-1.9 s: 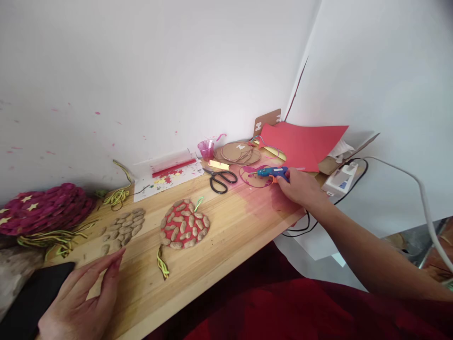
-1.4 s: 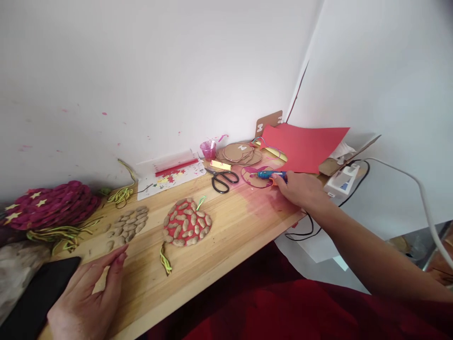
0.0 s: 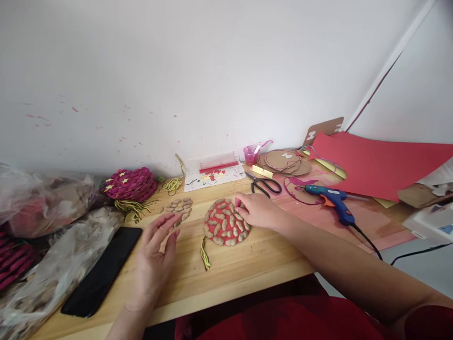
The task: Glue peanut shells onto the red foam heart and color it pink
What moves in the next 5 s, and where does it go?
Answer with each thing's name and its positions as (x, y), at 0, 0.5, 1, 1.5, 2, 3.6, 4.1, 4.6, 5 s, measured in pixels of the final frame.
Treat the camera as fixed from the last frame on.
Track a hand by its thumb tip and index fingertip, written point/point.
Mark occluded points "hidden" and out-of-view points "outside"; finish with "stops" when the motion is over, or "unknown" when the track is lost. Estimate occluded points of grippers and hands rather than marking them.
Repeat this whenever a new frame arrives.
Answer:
red foam ornament with peanut shells: (226, 222) (226, 222) (226, 222) (226, 222) (226, 223) (233, 198) (233, 199) (235, 199) (243, 190)
left hand: (175, 232)/(182, 228) (211, 182)/(213, 193) (210, 195)/(211, 199) (194, 185)/(197, 193) (206, 192)/(205, 201) unknown
right hand: (239, 208)/(236, 207) (251, 188)/(252, 187) (266, 188)/(265, 183) (265, 186)/(271, 186) (241, 208)/(242, 211) (240, 186)/(246, 188) (240, 188)/(245, 190) (241, 187)/(246, 188) (252, 177)/(254, 177)

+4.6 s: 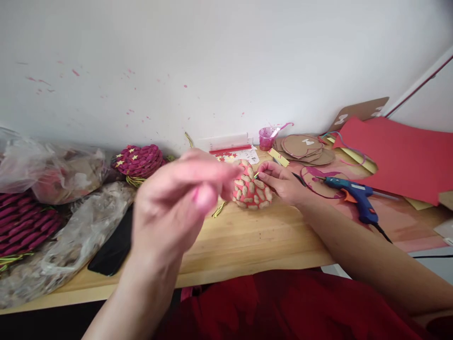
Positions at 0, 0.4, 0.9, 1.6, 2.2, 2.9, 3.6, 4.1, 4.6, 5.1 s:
red foam ornament with peanut shells: (250, 186) (260, 178) (256, 165) (232, 149) (234, 150) (231, 148) (237, 148) (238, 151) stops
small white and pink paintbrush: (275, 133) (275, 133) (275, 133) (273, 131) (266, 132) (267, 133) (268, 109) (249, 119) stops
left hand: (217, 181)/(225, 182) (245, 167)/(250, 167) (253, 174)/(248, 182) (240, 162)/(236, 165) (241, 163)/(236, 164) (240, 161)/(235, 163) (240, 160)/(236, 165) (243, 163)/(237, 165) (239, 157)/(238, 165) (242, 159)/(239, 166)
right hand: (256, 174)/(261, 175) (270, 163)/(271, 163) (273, 152)/(275, 156) (269, 131)/(271, 131) (262, 131)/(263, 135) (264, 132)/(265, 134) (275, 98)/(269, 107) (251, 112)/(248, 117) stops

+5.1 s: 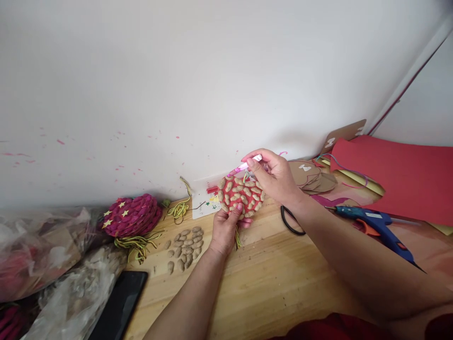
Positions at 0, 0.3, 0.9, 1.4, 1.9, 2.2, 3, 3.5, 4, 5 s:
right hand: (247, 159)/(243, 162) (248, 158)/(244, 161) (245, 161)/(244, 164) (247, 159)/(245, 162) (247, 159)/(246, 164) (247, 159)/(245, 163) (249, 156)/(248, 161) (246, 162)/(244, 166) (243, 168)/(241, 170) (243, 169)/(240, 172)

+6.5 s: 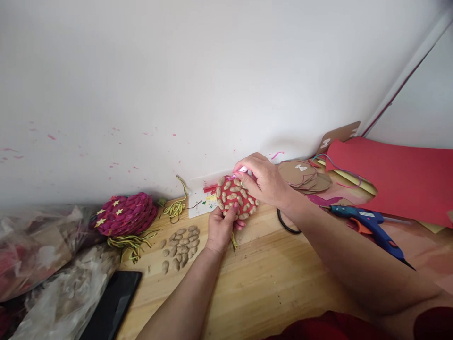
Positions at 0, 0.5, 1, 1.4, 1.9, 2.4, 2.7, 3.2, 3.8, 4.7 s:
small white and pink paintbrush: (240, 172) (263, 154) (260, 164) (260, 165) (260, 164) (264, 151) (245, 163) stops
right hand: (238, 173)/(236, 175) (261, 152)/(259, 154) (258, 165)/(258, 165) (258, 165)/(259, 167) (257, 165)/(259, 166) (263, 145)/(263, 150) (246, 154)/(243, 160) stops

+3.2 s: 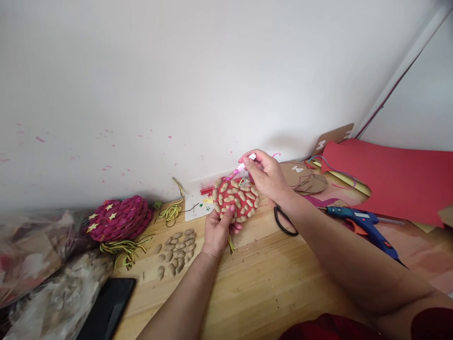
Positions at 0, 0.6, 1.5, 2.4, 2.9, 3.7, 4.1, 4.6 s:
small white and pink paintbrush: (241, 166) (243, 164) (243, 167) (238, 171) (235, 173) (235, 175) (236, 175) (238, 172)
right hand: (243, 158)/(241, 163) (246, 155)/(243, 161) (244, 156)/(242, 163) (237, 169)/(235, 173) (233, 173)/(232, 177) (233, 177)/(233, 179) (234, 176)/(233, 178) (238, 170)/(236, 174)

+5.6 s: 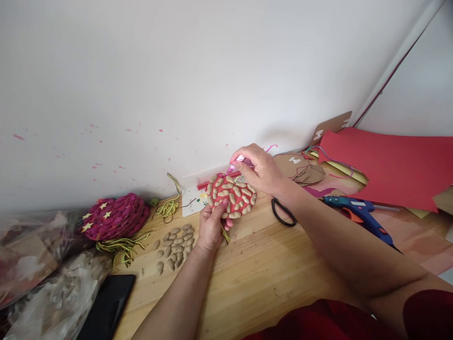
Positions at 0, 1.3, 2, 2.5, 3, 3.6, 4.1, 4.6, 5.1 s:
right hand: (233, 162)/(233, 166) (237, 157)/(235, 162) (238, 157)/(237, 163) (239, 154)/(238, 159) (238, 153)/(239, 159) (239, 151)/(240, 159) (231, 165)/(231, 169) (231, 170)/(231, 174) (235, 164)/(235, 168)

